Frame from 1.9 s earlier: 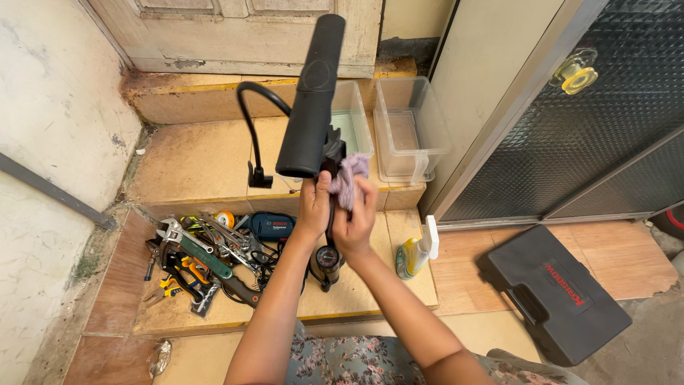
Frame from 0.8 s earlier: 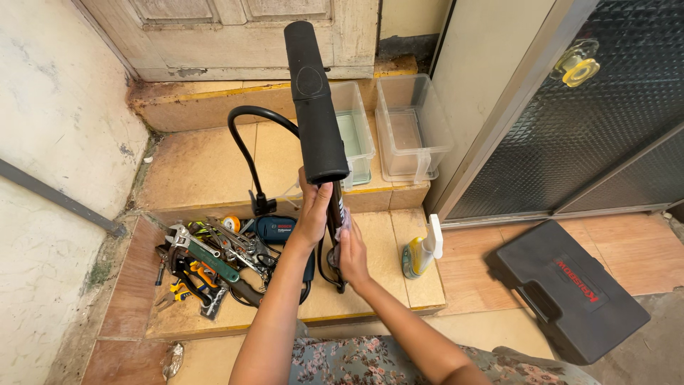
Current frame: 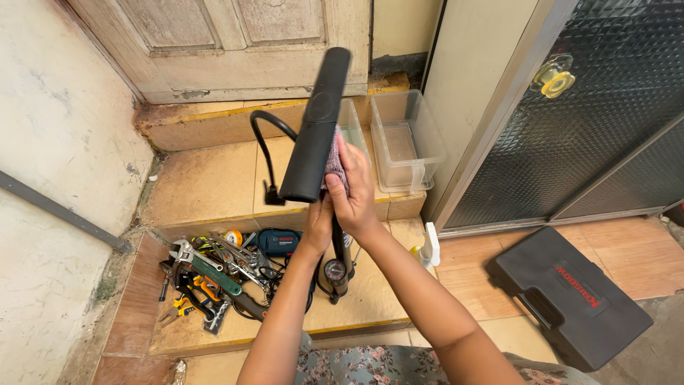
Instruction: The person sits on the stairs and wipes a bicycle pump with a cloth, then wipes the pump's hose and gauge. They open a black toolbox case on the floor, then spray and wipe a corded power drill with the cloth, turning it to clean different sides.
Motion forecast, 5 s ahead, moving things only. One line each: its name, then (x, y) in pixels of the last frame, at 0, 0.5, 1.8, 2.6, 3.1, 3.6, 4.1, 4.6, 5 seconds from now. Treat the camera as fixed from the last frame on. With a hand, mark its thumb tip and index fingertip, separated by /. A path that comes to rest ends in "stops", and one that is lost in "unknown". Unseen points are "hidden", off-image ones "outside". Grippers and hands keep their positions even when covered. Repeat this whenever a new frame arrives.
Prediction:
black bicycle floor pump: (312, 166) (315, 172) (336, 185) (316, 181) (318, 195) (331, 189) (326, 198) (284, 200) (258, 208)
purple cloth: (336, 160) (354, 155) (352, 204) (346, 231) (342, 230) (344, 240) (348, 263) (349, 282) (344, 254)
left hand: (328, 193)/(334, 172) (332, 195)/(333, 171) (352, 197)/(346, 184) (343, 204)/(304, 165) (334, 206)/(320, 176) (331, 200)/(321, 172) (349, 204)/(341, 186) (311, 196)/(297, 185) (283, 202)/(270, 192)
right hand: (334, 176)/(342, 141) (336, 185)/(331, 177) (354, 222)/(349, 203) (328, 242)/(345, 215) (328, 254)/(345, 222) (334, 251)/(334, 229) (348, 255)/(340, 240) (345, 280)/(346, 268) (341, 257)/(345, 236)

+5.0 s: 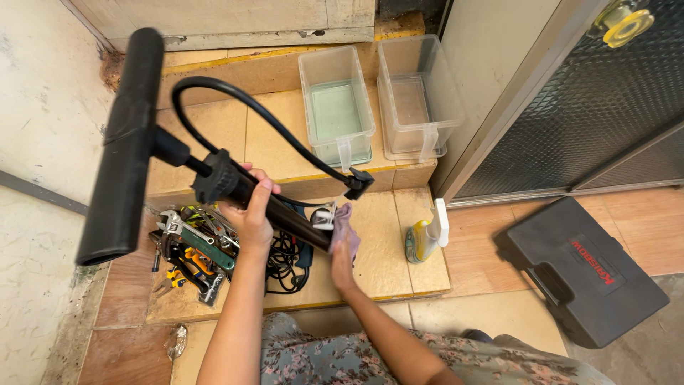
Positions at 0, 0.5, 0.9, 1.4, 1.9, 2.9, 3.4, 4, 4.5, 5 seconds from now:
black bicycle floor pump: (235, 187) (233, 190) (250, 185) (259, 183) (254, 178) (293, 176) (304, 195) (297, 178) (297, 181) (283, 184)
purple cloth: (343, 230) (352, 228) (323, 211) (340, 239) (331, 224) (280, 96) (357, 189) (510, 263) (414, 257) (227, 158)
left hand: (266, 179)/(249, 167) (263, 185)/(246, 171) (281, 185)/(264, 169) (290, 180)/(273, 163) (291, 176)/(269, 163) (323, 182)/(317, 182) (338, 183)/(328, 175) (321, 175)/(307, 165) (322, 167)/(300, 162) (339, 188)/(320, 175)
right hand: (340, 234)/(344, 210) (347, 217)/(335, 211) (332, 221)/(324, 206) (342, 251)/(337, 239) (317, 248)/(317, 226) (297, 139)/(273, 49) (308, 157)/(332, 137) (472, 249)/(497, 228) (432, 253)/(422, 239) (210, 155)/(162, 117)

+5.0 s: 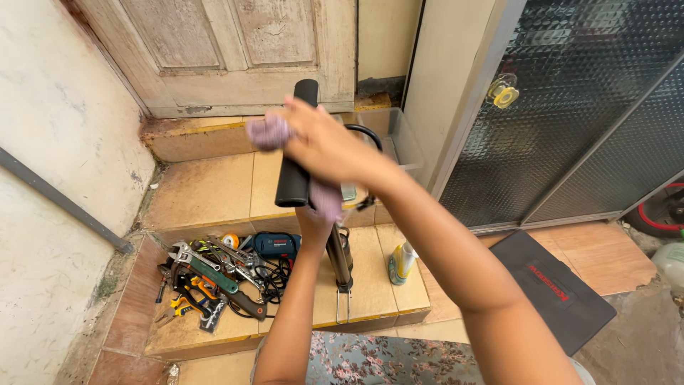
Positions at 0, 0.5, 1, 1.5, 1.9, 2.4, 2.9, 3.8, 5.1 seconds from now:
black bicycle floor pump: (299, 190) (312, 185) (326, 177) (342, 182) (338, 172) (333, 183) (330, 186) stops
purple cloth: (289, 144) (342, 186) (344, 158) (376, 183) (365, 197) (365, 164) (351, 167) (345, 208) (365, 267)
left hand: (338, 193)/(325, 185) (331, 192)/(295, 176) (342, 200)/(300, 163) (352, 199)/(324, 172) (330, 179)/(337, 166) (318, 185)/(337, 179) (315, 182)/(329, 171) (340, 192)/(342, 187) (348, 214)/(341, 200)
right hand: (283, 140)/(261, 123) (333, 191)/(330, 166) (328, 195)/(322, 167) (357, 183)/(366, 167) (352, 194)/(354, 175) (362, 178)/(371, 165) (346, 194)/(350, 178) (347, 222)/(341, 195) (374, 260)/(377, 251)

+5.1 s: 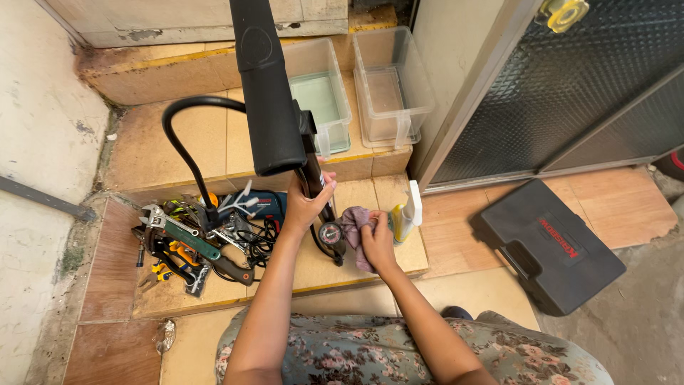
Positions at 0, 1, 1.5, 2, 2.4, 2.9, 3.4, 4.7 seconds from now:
purple cloth: (358, 230) (370, 220) (370, 220) (370, 220) (370, 220) (365, 209) (328, 211) (331, 214)
yellow spray bottle with white trigger: (405, 217) (411, 256) (411, 246) (404, 185) (407, 175) (404, 180) stops
left hand: (333, 183)/(324, 166) (331, 170)/(309, 161) (336, 171)/(314, 161) (326, 173)/(315, 168) (326, 173)/(320, 175) (327, 176)/(312, 170) (322, 179)/(309, 171) (327, 170)/(314, 165)
right hand: (369, 226)/(371, 214) (366, 221)/(370, 229) (374, 208)/(380, 205) (392, 178)/(422, 164) (399, 181)/(418, 165) (368, 229)/(370, 213) (333, 235)/(325, 219) (333, 236)/(328, 222)

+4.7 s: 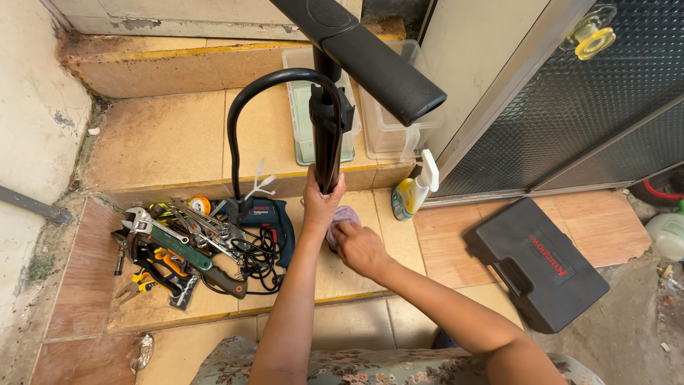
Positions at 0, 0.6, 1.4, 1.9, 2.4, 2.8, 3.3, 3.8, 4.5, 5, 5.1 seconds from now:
black bicycle floor pump: (327, 141) (326, 140) (328, 139) (331, 140) (329, 140) (332, 140) (335, 142) (305, 150) (224, 233) (216, 256) (222, 265)
purple cloth: (343, 222) (368, 257) (352, 220) (344, 223) (363, 210) (357, 212) (354, 235) (380, 244) (369, 236) (393, 217) (400, 217)
left hand: (343, 176)/(329, 170) (342, 176)/(329, 167) (343, 176)/(329, 164) (344, 176)/(330, 170) (344, 177)/(332, 168) (344, 177)/(331, 168) (347, 178)/(333, 172) (334, 183)/(322, 175) (328, 223)/(323, 213) (305, 232)/(300, 222) (308, 236)/(302, 225)
right hand: (342, 245)/(337, 230) (351, 238)/(351, 241) (345, 235)/(336, 225) (352, 229)/(348, 227) (348, 226)/(346, 221) (346, 226)/(346, 223) (352, 236)/(345, 236) (381, 250)/(382, 234) (375, 246)/(365, 236) (387, 222)/(387, 217) (391, 218)/(390, 213)

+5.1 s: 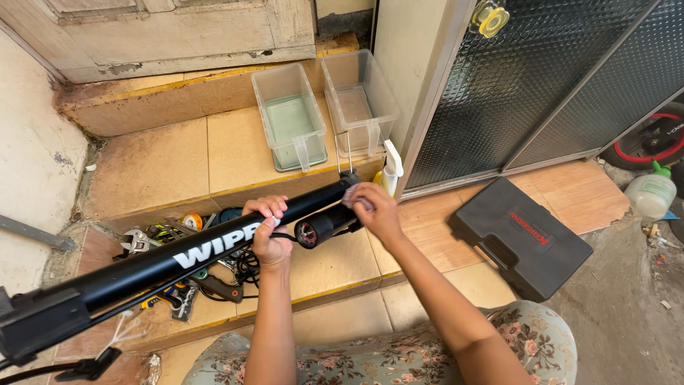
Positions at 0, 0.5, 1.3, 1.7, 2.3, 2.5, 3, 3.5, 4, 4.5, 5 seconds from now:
black bicycle floor pump: (198, 255) (209, 260) (219, 261) (184, 228) (185, 226) (178, 242) (193, 250) (201, 251) (203, 250) (208, 250) (208, 252)
purple cloth: (354, 197) (334, 212) (359, 198) (328, 237) (312, 222) (348, 201) (360, 177) (331, 191) (323, 214) (345, 209) (369, 190)
left hand: (272, 222)/(267, 214) (283, 220)/(277, 213) (291, 223)/(285, 216) (283, 252)/(285, 245) (231, 202)/(231, 209) (228, 211)/(223, 219) (251, 222)/(241, 224) (259, 221)/(249, 222) stops
right hand: (350, 201)/(347, 197) (337, 210)/(336, 200) (361, 192)/(357, 183) (325, 274)/(304, 238) (324, 235)/(315, 214) (347, 208)/(337, 195) (355, 189)/(348, 176) (331, 209)/(324, 196) (322, 236)/(314, 227) (344, 224)/(333, 218) (365, 200)/(361, 185)

